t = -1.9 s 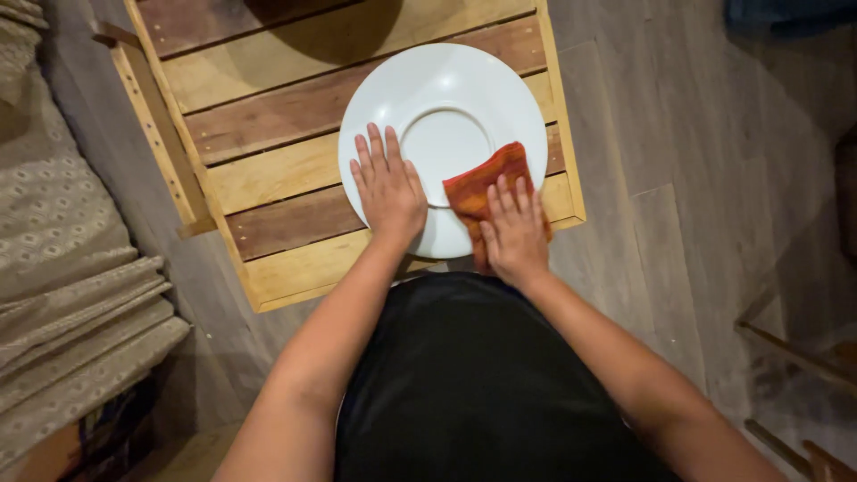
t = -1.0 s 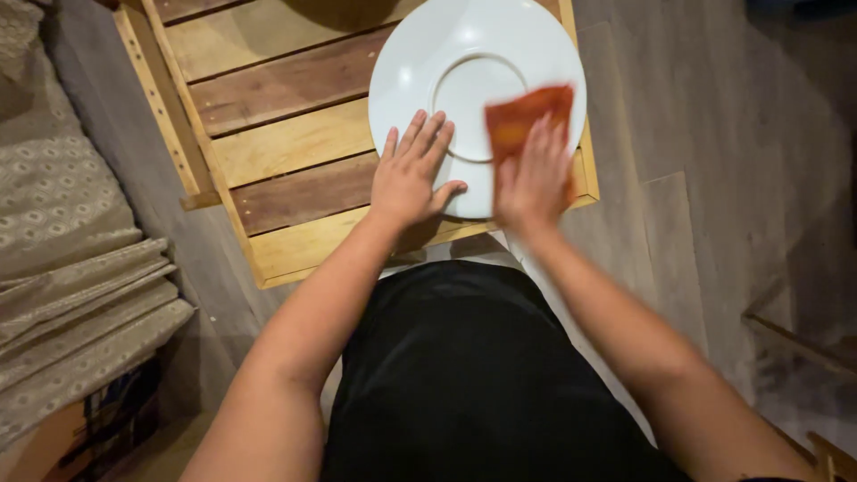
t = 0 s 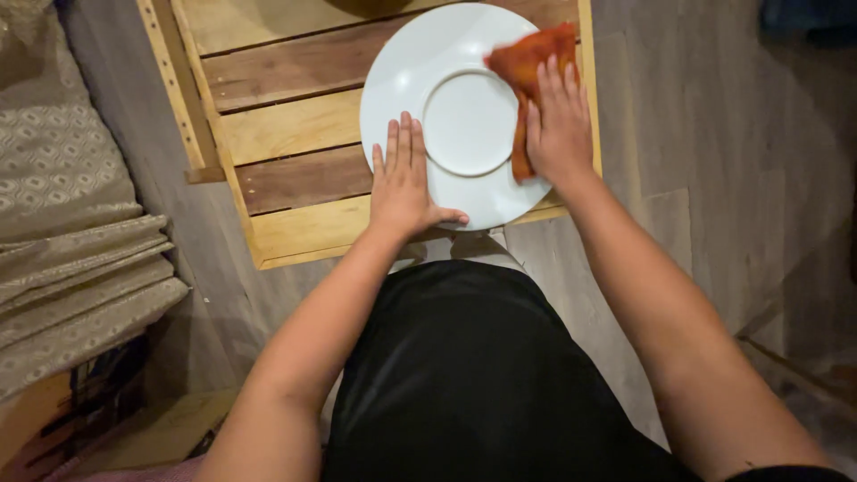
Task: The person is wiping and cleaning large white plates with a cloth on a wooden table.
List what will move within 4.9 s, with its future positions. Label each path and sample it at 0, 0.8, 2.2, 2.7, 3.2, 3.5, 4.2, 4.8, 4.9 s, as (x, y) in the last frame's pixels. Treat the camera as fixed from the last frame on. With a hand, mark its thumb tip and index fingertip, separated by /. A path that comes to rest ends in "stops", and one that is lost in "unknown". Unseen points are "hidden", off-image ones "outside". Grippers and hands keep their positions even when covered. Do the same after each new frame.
orange cloth: (538, 87) (451, 154) (477, 109) (519, 138) (488, 167) (427, 126) (483, 34) (489, 166) (511, 138)
left hand: (466, 226)/(409, 121) (433, 180)/(410, 123) (462, 227)/(406, 124) (437, 217)/(408, 124) (418, 225)/(368, 125) (418, 223)/(364, 125) (415, 222)/(364, 123) (420, 220)/(366, 122) (422, 218)/(368, 122)
right hand: (529, 104)/(543, 61) (430, 174)/(428, 141) (453, 120)/(450, 86) (515, 169)/(508, 130) (471, 197)/(490, 149) (400, 164)/(398, 114) (462, 38)/(492, 2) (494, 191)/(474, 175) (526, 163)/(511, 142)

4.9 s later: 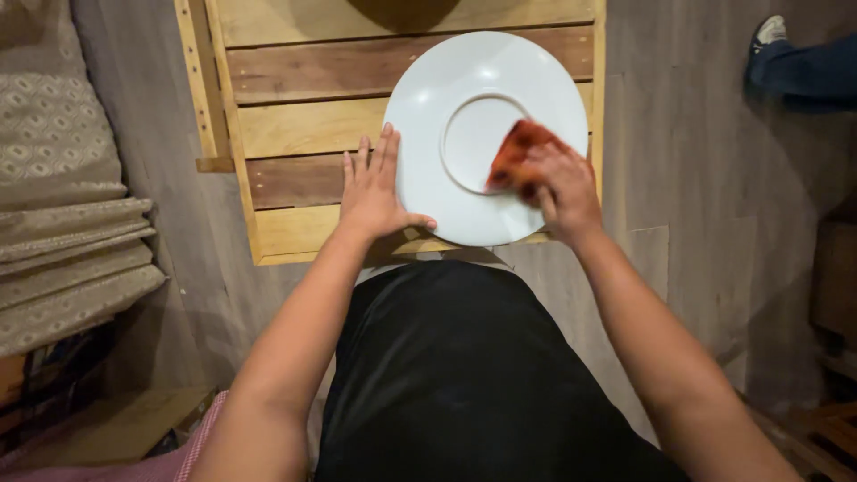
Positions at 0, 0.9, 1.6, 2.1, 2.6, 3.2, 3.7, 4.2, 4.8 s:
large white plate: (486, 139) (488, 140) (475, 138) (422, 86) (455, 269) outside outside outside outside
orange cloth: (528, 161) (562, 136) (610, 132) (478, 167) stops
left hand: (433, 228)/(391, 130) (406, 97)/(417, 128) (397, 107)/(411, 127) (367, 152)/(343, 170) (481, 395)/(468, 405) outside outside outside outside
right hand: (539, 186)/(527, 165) (570, 160)/(569, 140) (655, 132)/(636, 114) (544, 147)/(536, 135) (548, 137)/(472, 151) outside/(238, 457) outside outside outside

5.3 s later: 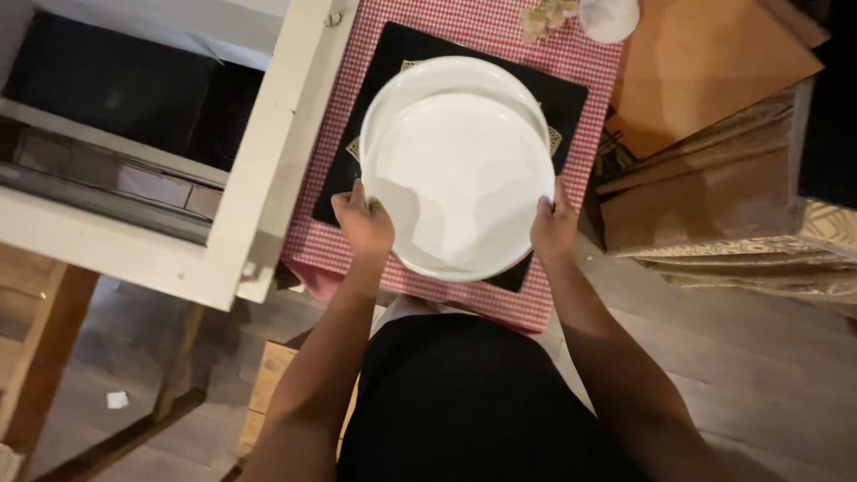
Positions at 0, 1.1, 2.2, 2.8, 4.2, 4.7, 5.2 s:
large white plate: (457, 169) (465, 141) hidden hidden hidden hidden hidden
left hand: (369, 204)/(357, 179) (413, 150)/(385, 115) outside outside outside outside outside
right hand: (545, 197)/(555, 175) (558, 177)/(578, 164) outside outside outside outside outside

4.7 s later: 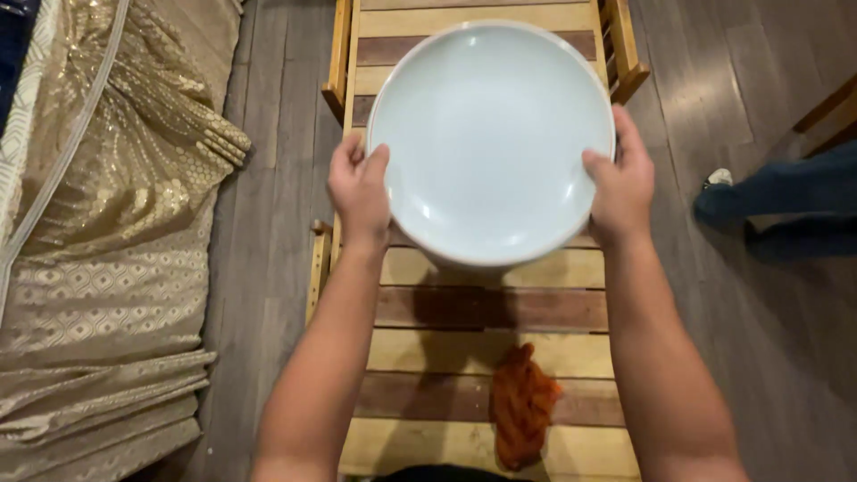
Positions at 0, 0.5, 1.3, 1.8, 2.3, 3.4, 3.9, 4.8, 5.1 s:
orange cloth: (524, 406) (524, 406) (552, 373) (522, 368) (395, 393) (471, 337) (499, 376) (446, 327) (396, 391)
large white plate: (491, 145) (419, 365) (436, 401) (455, 391) (450, 398) (451, 401) (453, 398) (449, 384) (448, 388)
left hand: (381, 149)/(362, 134) (344, 335)/(334, 330) (370, 381)/(359, 371) (375, 383)/(381, 371) (373, 390)/(375, 371) (378, 397)/(378, 374) (376, 397)/(377, 376) (371, 393)/(372, 373) (366, 395)/(371, 372)
right hand: (588, 155)/(606, 105) (497, 371)/(510, 343) (529, 416)/(549, 393) (520, 411)/(513, 388) (396, 443)/(396, 403) (464, 377)/(467, 352) (492, 415)/(481, 405) (437, 369)/(442, 339) (396, 431)/(388, 410)

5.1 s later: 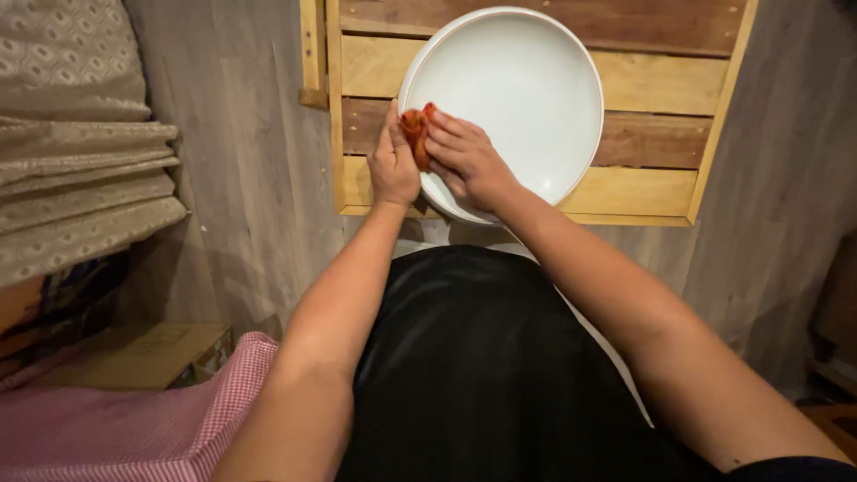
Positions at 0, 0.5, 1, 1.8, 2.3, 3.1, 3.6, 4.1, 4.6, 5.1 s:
orange cloth: (420, 134) (467, 58) (453, 194) (555, 94) (558, 120) (556, 140) (547, 140) (541, 126) (524, 83) (486, 209)
large white plate: (501, 115) (499, 122) (501, 131) (500, 130) (503, 133) (506, 136) (506, 137) (507, 134) (508, 129) (506, 124)
left hand: (394, 124)/(395, 101) (405, 123)/(397, 103) (407, 121)/(402, 107) (411, 118)/(405, 103) (414, 120)/(406, 105) (416, 120)/(409, 104) (416, 121)/(409, 105) (417, 119)/(410, 102) (413, 120)/(408, 102) (406, 117)/(407, 100)
right hand: (434, 166)/(424, 141) (488, 86)/(476, 58) (481, 212)/(461, 188) (558, 124)/(568, 94) (570, 145)/(572, 114) (558, 167)/(569, 140) (556, 160)/(561, 139) (550, 151)/(557, 130) (521, 115)/(536, 75) (507, 221)/(491, 203)

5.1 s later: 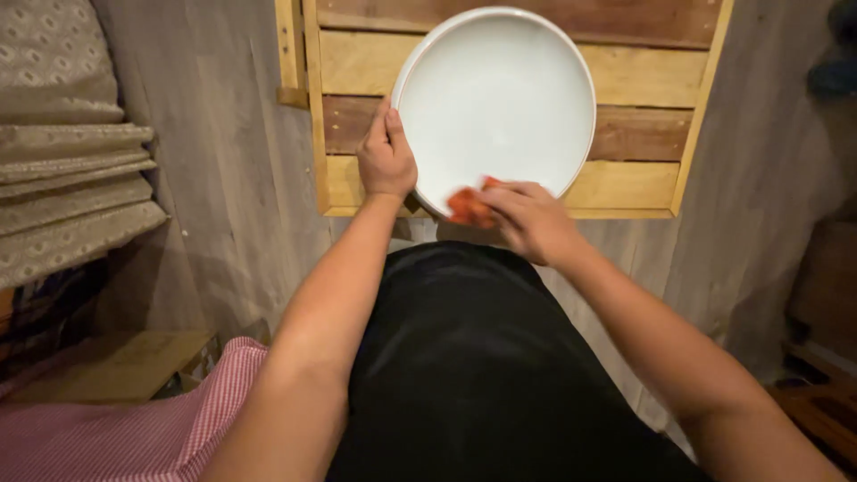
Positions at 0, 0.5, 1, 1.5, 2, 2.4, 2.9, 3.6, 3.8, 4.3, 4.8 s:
orange cloth: (475, 204) (636, 96) (540, 44) (624, 86) (735, 75) (653, 87) (562, 98) (736, 70) (596, 75) (722, 74) (550, 83)
large white plate: (493, 116) (497, 109) (593, 105) (569, 103) (586, 117) (597, 148) (661, 138) (599, 123) (603, 140) (582, 128) (591, 134)
left hand: (391, 111)/(392, 94) (429, 93)/(409, 68) (515, 128)/(514, 96) (493, 153)/(504, 120) (470, 134)/(462, 113) (538, 145)/(512, 133) (532, 149)/(526, 130) (498, 140)/(481, 144) (515, 145)/(494, 145) (496, 139)/(467, 143) (490, 139)/(465, 140)
right hand: (497, 215)/(480, 197) (658, 102)/(645, 84) (566, 97)/(595, 30) (682, 34)/(632, 20) (834, 3)/(732, 46) (692, 69)/(685, 102) (566, 107)/(608, 126) (820, 11)/(724, 27) (611, 71)/(608, 78) (765, 31)/(704, 59) (541, 103)/(588, 96)

